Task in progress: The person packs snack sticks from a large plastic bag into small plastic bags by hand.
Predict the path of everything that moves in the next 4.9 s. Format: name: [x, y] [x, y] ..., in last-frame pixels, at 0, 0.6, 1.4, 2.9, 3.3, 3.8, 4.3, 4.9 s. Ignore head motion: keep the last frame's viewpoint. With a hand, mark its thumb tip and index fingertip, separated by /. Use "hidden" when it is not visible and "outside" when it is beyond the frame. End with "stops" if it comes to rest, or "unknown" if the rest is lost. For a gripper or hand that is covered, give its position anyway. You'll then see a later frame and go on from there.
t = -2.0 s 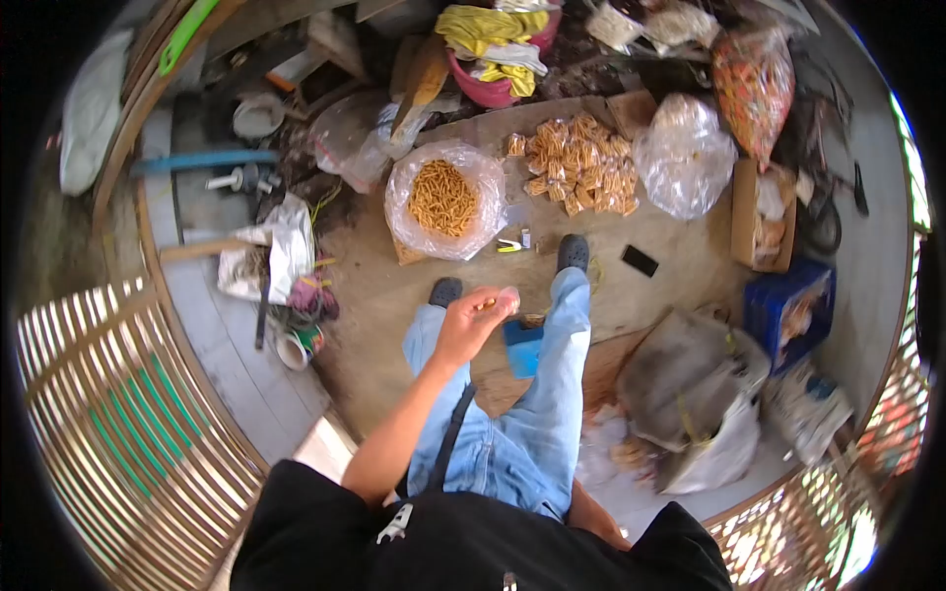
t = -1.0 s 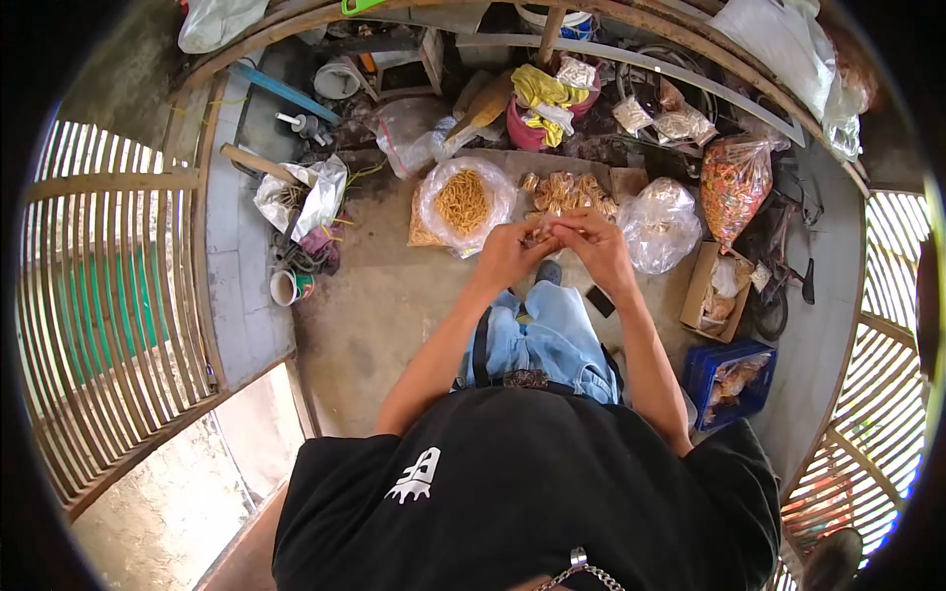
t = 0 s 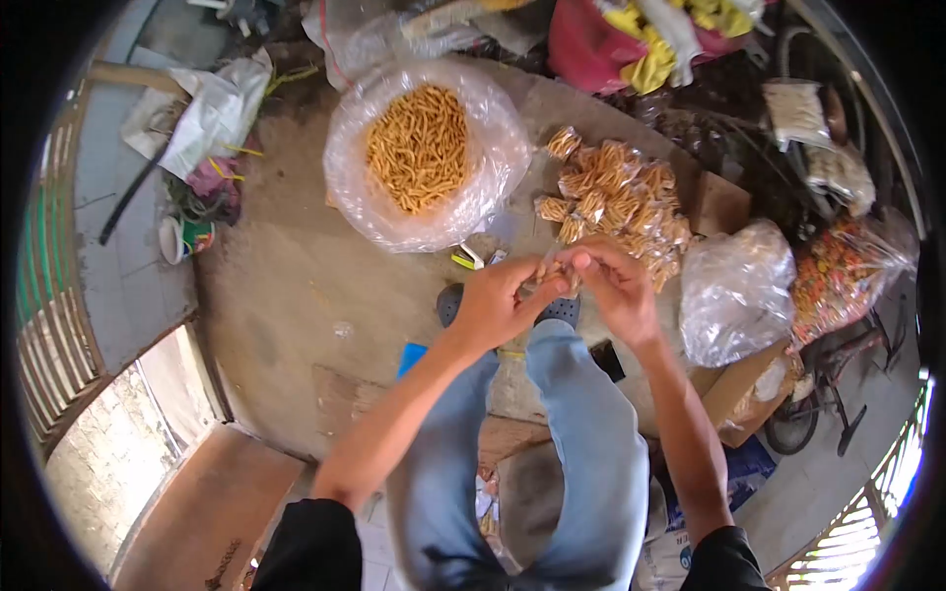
small clear bag filled with snack sticks: [557, 275] [505, 182] [495, 219] [503, 262] [496, 258] [498, 253] [489, 257] [476, 268]
left hand: [562, 287]/[550, 273] [523, 192]/[517, 175] [504, 222]/[496, 202] [486, 246]/[502, 239] [484, 250]/[489, 236] [500, 257]/[492, 237] [495, 261]/[489, 250] [486, 273]/[482, 260]
right hand: [577, 262]/[567, 260] [520, 168]/[514, 165] [503, 199]/[493, 197] [520, 241]/[511, 231] [500, 256]/[501, 242] [508, 246]/[506, 237] [488, 183]/[481, 173] [432, 167]/[423, 166]

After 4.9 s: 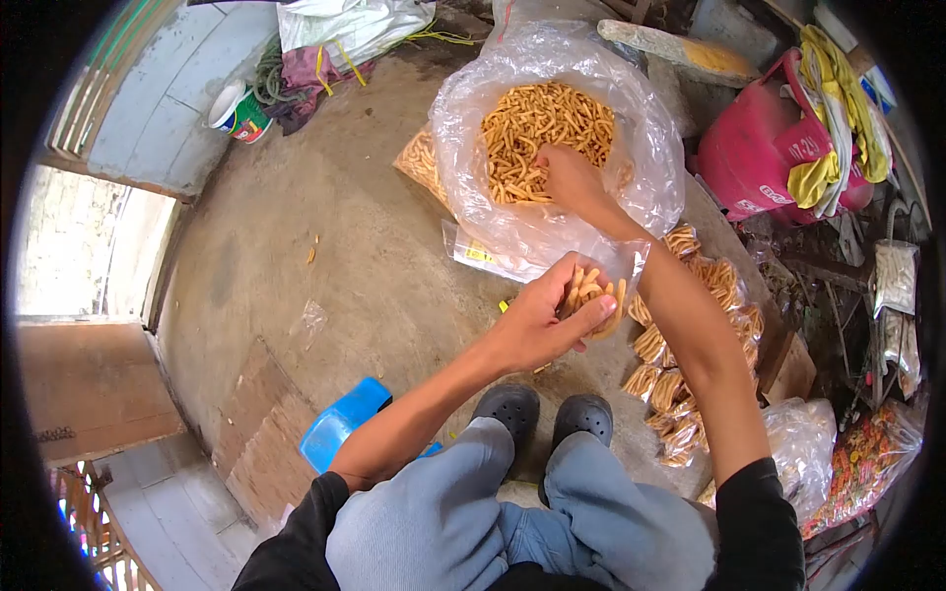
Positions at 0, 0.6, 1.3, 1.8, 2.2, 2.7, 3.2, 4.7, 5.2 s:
small clear bag filled with snack sticks: [594, 294] [612, 292] [637, 297] [638, 302] [652, 306] [634, 283] [628, 269] [624, 284] [624, 291]
golden snack stick: hidden hidden [708, 256] [673, 283] [657, 288] hidden hidden hidden hidden
left hand: [612, 306]/[605, 288] [630, 314]/[624, 283] [648, 339]/[652, 294] [644, 348]/[651, 298] [652, 353]/[654, 313] [652, 313]/[648, 280] [637, 265]/[637, 257] [624, 239]/[633, 246] [621, 232]/[626, 244]
right hand: [553, 175]/[542, 169] [569, 181]/[565, 178] [737, 260]/[733, 249] [711, 283]/[711, 267] [687, 286]/[680, 272] [665, 266]/[653, 254] [658, 258]/[656, 248] [652, 254]/[646, 246] [652, 268]/[650, 243]

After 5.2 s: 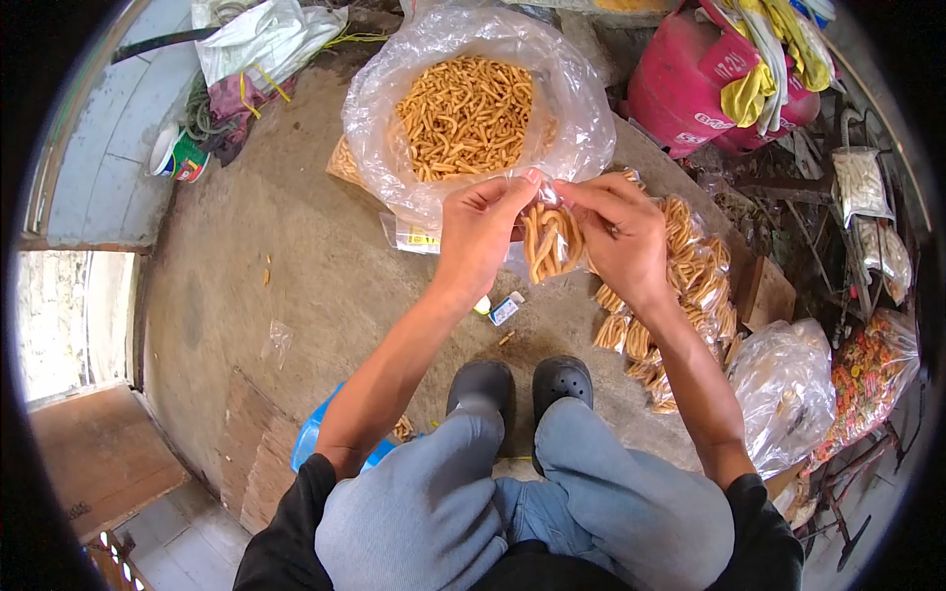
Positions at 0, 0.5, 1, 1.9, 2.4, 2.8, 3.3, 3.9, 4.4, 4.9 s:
small clear bag filled with snack sticks: [550, 236] [543, 235] [551, 240] [561, 229] [543, 234] [539, 234] [544, 235] [466, 238] [471, 233] [529, 235]
lime green and white stapler: [482, 306] [482, 306] [482, 306] [482, 306] [482, 306] [482, 306] [482, 306] [482, 306] [541, 279] [593, 256]
left hand: [531, 177]/[544, 189] [538, 184]/[545, 182] [546, 193]/[551, 187] [556, 208]/[565, 187] [541, 186]/[546, 184] [547, 203]/[541, 185] [549, 206]/[546, 195] [467, 211]/[471, 209] [474, 209]/[480, 204] [532, 233]/[532, 203]
right hand: [575, 207]/[565, 182] [572, 212]/[564, 183] [567, 204]/[562, 196] [578, 189]/[568, 185] [577, 201]/[561, 184] [577, 201]/[566, 184] [564, 201]/[559, 198] [491, 261]/[495, 271] [453, 294]/[453, 274] [600, 257]/[578, 244]

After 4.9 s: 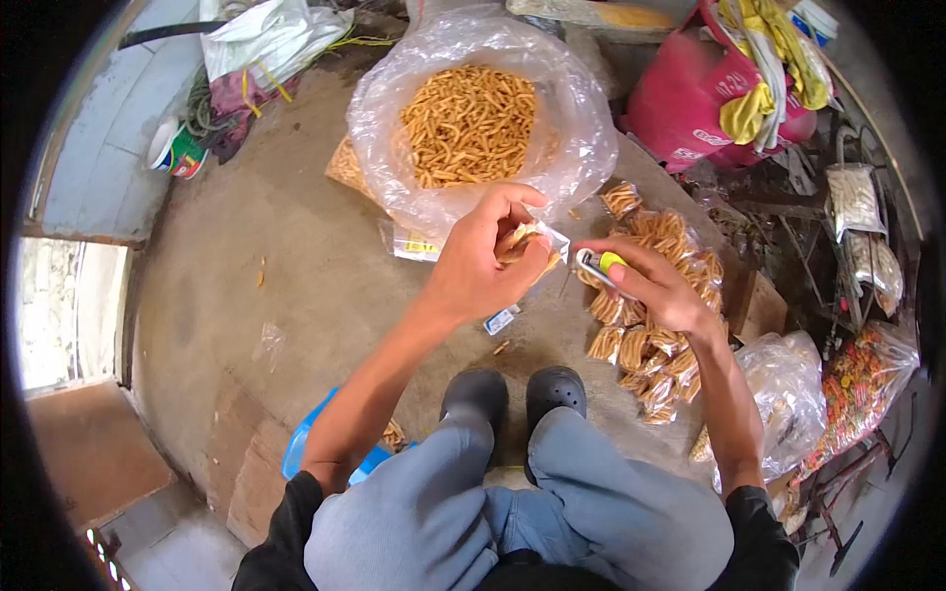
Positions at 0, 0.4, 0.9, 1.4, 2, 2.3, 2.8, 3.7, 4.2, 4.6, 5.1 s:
small clear bag filled with snack sticks: [535, 245] [565, 259] [567, 261] [550, 248] [544, 252] [555, 256] [650, 263] hidden hidden hidden hidden
small empty clear plastic bag: hidden hidden hidden hidden hidden hidden hidden [521, 263] [536, 264] [544, 265] [589, 268]
lime green and white stapler: [600, 267] [625, 276] [615, 270] [614, 257] [507, 303] [527, 303] stops
left hand: [538, 244]/[539, 214] [570, 269]/[580, 244] [569, 267]/[584, 246] [545, 234]/[560, 211] [556, 224]/[554, 219] [564, 235]/[560, 231] [613, 261]/[607, 242] [531, 224]/[532, 215] [534, 230]/[537, 220] [534, 235]/[535, 224] [584, 271]/[587, 224]
right hand: [603, 269]/[580, 255] [608, 307]/[601, 250] [597, 296]/[594, 258] [603, 262]/[590, 243] [506, 317]/[515, 288] [550, 278]/[546, 265] [658, 274]/[665, 266] [533, 275]/[543, 259] [553, 257]/[555, 263] [564, 260]/[562, 253] [607, 256]/[609, 274]

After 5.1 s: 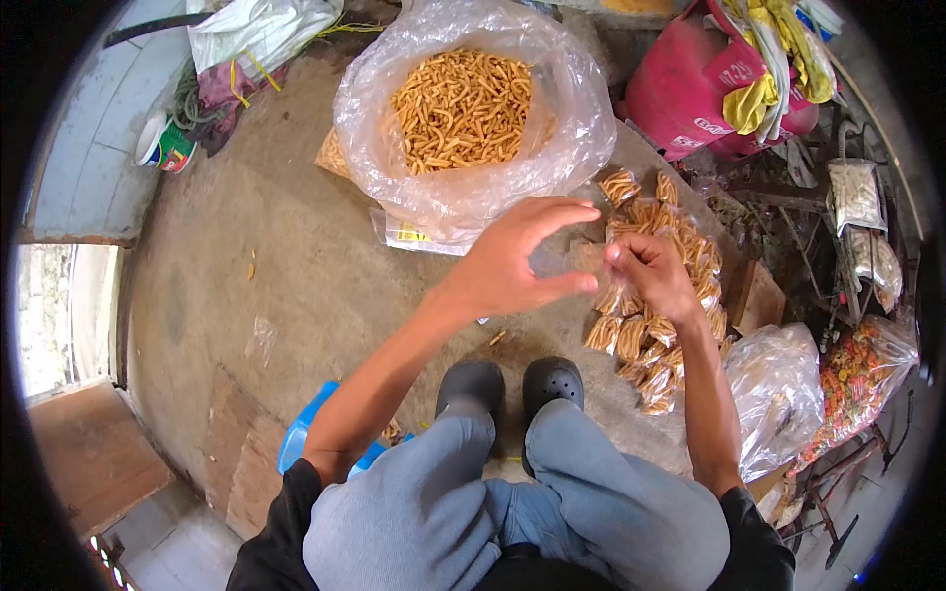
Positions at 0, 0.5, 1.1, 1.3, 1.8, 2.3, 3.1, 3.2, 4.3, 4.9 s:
small empty clear plastic bag: [590, 259] [573, 227] [580, 211] [584, 217] [581, 221] [567, 226] [529, 251] [526, 250] [513, 227] [489, 226]
left hand: [585, 263]/[589, 214] [567, 247]/[554, 217] [567, 230]/[550, 177] [565, 235]/[554, 174] [568, 243]/[577, 181] [555, 239]/[548, 191] [507, 212]/[536, 224] [509, 216]/[537, 228] [538, 242]/[515, 219] [512, 247]/[486, 225]
right hand: [608, 247]/[610, 265] [589, 209]/[593, 222] [604, 234]/[614, 183] [605, 233]/[614, 190] [597, 247]/[602, 222] [629, 221]/[610, 221] [570, 258]/[544, 228] [571, 254]/[546, 225] [490, 121]/[491, 124] [410, 139]/[398, 130]

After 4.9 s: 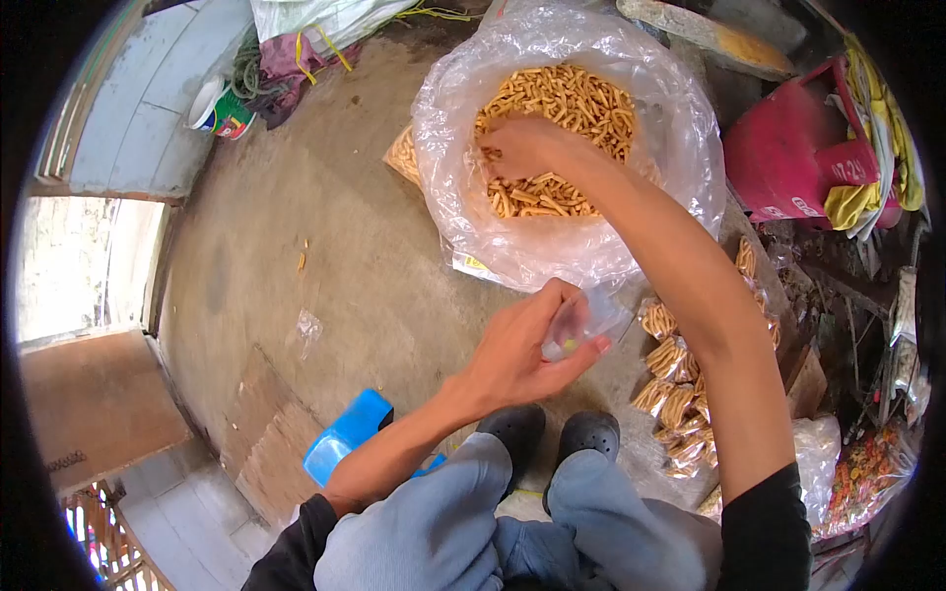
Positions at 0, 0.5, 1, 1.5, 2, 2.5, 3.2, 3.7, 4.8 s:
small empty clear plastic bag: [581, 321] [594, 349] [598, 359] [596, 364] hidden hidden hidden hidden [608, 374]
large open plastic bag of snack sticks: [562, 145] [562, 145] [562, 145] [562, 145] [573, 157] [575, 169] [569, 175] [567, 188] [576, 213]
golden snack stick: hidden hidden hidden hidden hidden [598, 189] [605, 206] [605, 226] [613, 404]
left hand: [599, 346]/[577, 317] [616, 376]/[594, 346] [618, 382]/[599, 352] [616, 388]/[595, 356] [558, 341]/[545, 326] [554, 335]/[545, 319] [504, 303]/[491, 296] [509, 307]/[497, 299] [619, 383]/[612, 345]
right hand: [496, 164]/[483, 148] [566, 208]/[561, 192] [572, 182]/[567, 172] [571, 211]/[570, 200] [579, 208]/[580, 199] [590, 199]/[592, 183] [624, 222]/[621, 216] [622, 250]/[619, 236] [638, 418]/[640, 399]

